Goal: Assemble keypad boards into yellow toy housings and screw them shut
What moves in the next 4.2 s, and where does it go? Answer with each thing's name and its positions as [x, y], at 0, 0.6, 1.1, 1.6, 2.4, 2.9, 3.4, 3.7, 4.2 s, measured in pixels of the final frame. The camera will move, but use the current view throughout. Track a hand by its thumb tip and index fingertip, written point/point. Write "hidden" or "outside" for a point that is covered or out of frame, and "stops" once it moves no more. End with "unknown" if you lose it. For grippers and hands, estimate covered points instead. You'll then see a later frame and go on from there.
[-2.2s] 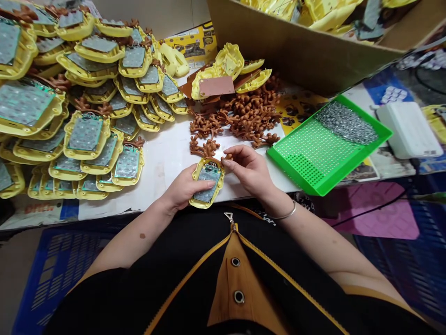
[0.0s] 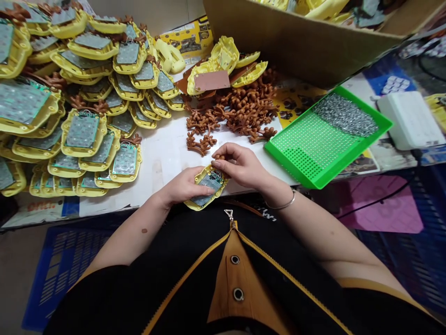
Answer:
yellow toy housing with keypad: [207, 187] [199, 183] [205, 180] [177, 129] [179, 75] [181, 53] stops
brown plastic antler: [222, 164] [216, 165] [217, 161] [193, 92] hidden hidden hidden hidden hidden
yellow toy housing: [225, 54] [225, 54] [225, 54] [225, 54] [225, 54] [210, 49] outside outside [182, 19]
yellow toy housing with brown board: [202, 74] [202, 74] [202, 74] [202, 74] [202, 74] [191, 70] [193, 70] [193, 66] hidden
left hand: [217, 192]/[216, 180] [211, 186]/[213, 173] [209, 182]/[210, 172] [177, 119]/[165, 86] [170, 20]/[151, 20] [205, 88]/[201, 84] [186, 73]/[178, 54] [186, 62]/[179, 48] unknown

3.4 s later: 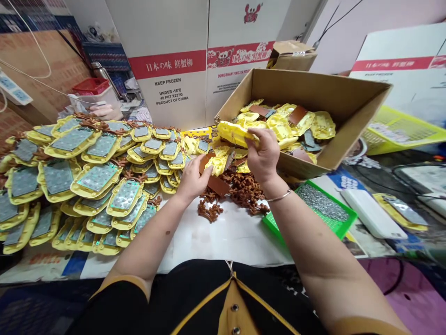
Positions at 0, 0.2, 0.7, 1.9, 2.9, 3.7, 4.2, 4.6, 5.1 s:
yellow toy housing: [236, 134] [245, 130] [223, 170] hidden [234, 223] [234, 226] [234, 224] [224, 216] [215, 235]
brown-backed keypad board: hidden hidden [227, 208] [216, 224] [259, 266] [254, 257] [248, 247] [244, 239] [247, 226]
left hand: [212, 168]/[207, 156] [214, 165]/[210, 155] [237, 197]/[230, 145] unknown
right hand: [248, 139]/[243, 132] [261, 135]/[259, 126] [243, 163]/[233, 164] [231, 229]/[213, 208] [234, 216]/[243, 215] [242, 216]/[238, 210] [240, 216]/[236, 213] [241, 250]/[235, 200] [249, 230]/[243, 214]

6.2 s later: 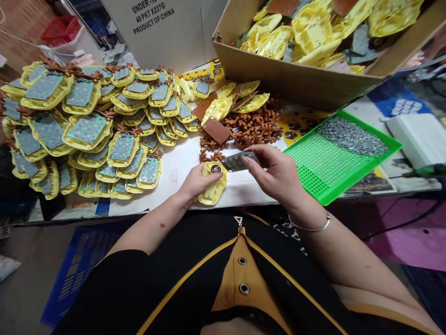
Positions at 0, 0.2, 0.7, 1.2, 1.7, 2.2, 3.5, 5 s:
yellow toy housing: [213, 183] [214, 183] [214, 180] [218, 181] [220, 181] [222, 182] [217, 179] [216, 177]
brown-backed keypad board: [239, 162] [234, 164] [238, 162] [235, 156] [235, 156] [234, 158] [219, 177] [217, 179]
left hand: [227, 176]/[219, 168] [228, 176]/[220, 167] [227, 169]/[220, 165] [228, 168]/[223, 168] [229, 170]/[225, 169] [228, 174]/[225, 170] [219, 171]/[221, 164] [218, 169]/[218, 164]
right hand: [242, 160]/[240, 153] [240, 155]/[239, 145] [243, 175]/[242, 154] [236, 155]/[238, 158] [239, 156]/[237, 157] [238, 160]/[233, 161] [229, 183]/[224, 182] [220, 192]/[213, 169]

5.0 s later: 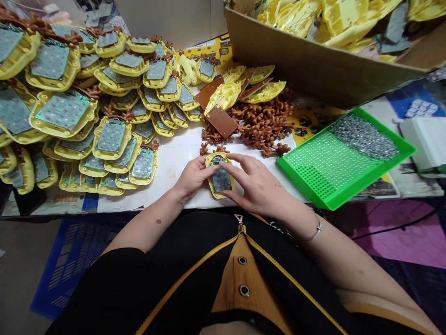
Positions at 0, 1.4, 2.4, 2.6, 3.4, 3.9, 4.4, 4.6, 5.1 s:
yellow toy housing: [220, 175] [229, 168] [231, 169] [234, 171] [249, 176] [280, 181] [276, 179] stops
brown-backed keypad board: [221, 178] [229, 171] [232, 171] [234, 173] [248, 178] [278, 183] [275, 181] stops
left hand: [223, 167]/[222, 160] [243, 172]/[234, 155] [246, 173]/[234, 155] [249, 175]/[237, 157] [269, 184]/[255, 166] [297, 190]/[285, 171] [294, 185]/[280, 167] stops
right hand: [223, 192]/[217, 167] [237, 172]/[229, 155] [239, 175]/[231, 155] [241, 177]/[233, 156] unknown

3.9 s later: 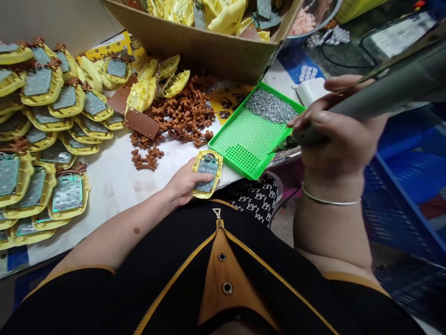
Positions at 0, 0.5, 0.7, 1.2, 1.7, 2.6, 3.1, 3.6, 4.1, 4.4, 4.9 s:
yellow toy housing: [206, 174] [204, 172] [204, 171] [202, 172] [202, 173] [202, 174] [202, 174] [201, 172] [202, 171] [199, 170] [194, 169]
brown-backed keypad board: [206, 176] [204, 174] [204, 173] [202, 173] [202, 174] [202, 174] [203, 174] [201, 174] [201, 173] [200, 172] [194, 171]
gray electric screwdriver: [380, 98] [335, 92] [329, 92] [328, 108] [302, 124] [285, 113] [274, 108] [340, 92] [338, 90] [335, 95] [286, 178]
left hand: [218, 178]/[211, 162] [215, 175]/[208, 159] [215, 174]/[208, 160] [214, 174]/[205, 159] [213, 175]/[206, 158] [213, 176]/[207, 160] [212, 177]/[207, 160] [211, 174]/[205, 160] [213, 173]/[206, 159] [211, 171]/[202, 156] [204, 169]/[197, 154]
right hand: [319, 111]/[317, 94] [254, 116]/[262, 82] [254, 120]/[259, 85] [261, 116]/[267, 78] [186, 168]/[179, 134] [200, 142]/[198, 122] [194, 146]/[196, 121] [256, 117]/[270, 94] [248, 122]/[258, 104] [252, 120]/[263, 102] [213, 196]/[222, 173]

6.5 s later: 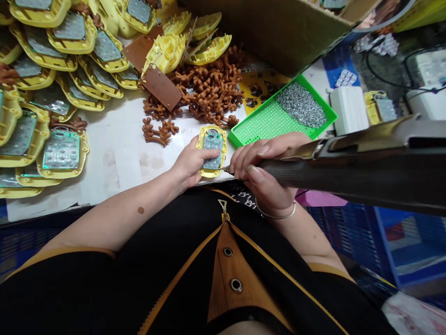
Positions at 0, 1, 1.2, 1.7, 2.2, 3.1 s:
yellow toy housing: [211, 151] [121, 154] [102, 155] [127, 156] [147, 161] [167, 173]
brown-backed keypad board: [211, 153] [122, 157] [104, 158] [126, 159] [148, 164] [166, 176]
gray electric screwdriver: [348, 167] [353, 149] [353, 149] [353, 149] [353, 149] hidden
brown plastic antler: hidden hidden [163, 135] [168, 144] [177, 160] [168, 140]
left hand: [224, 153]/[217, 138] [134, 155]/[128, 139] [113, 154]/[108, 140] [133, 159]/[141, 144] [157, 164]/[160, 150] [178, 178]/[179, 164]

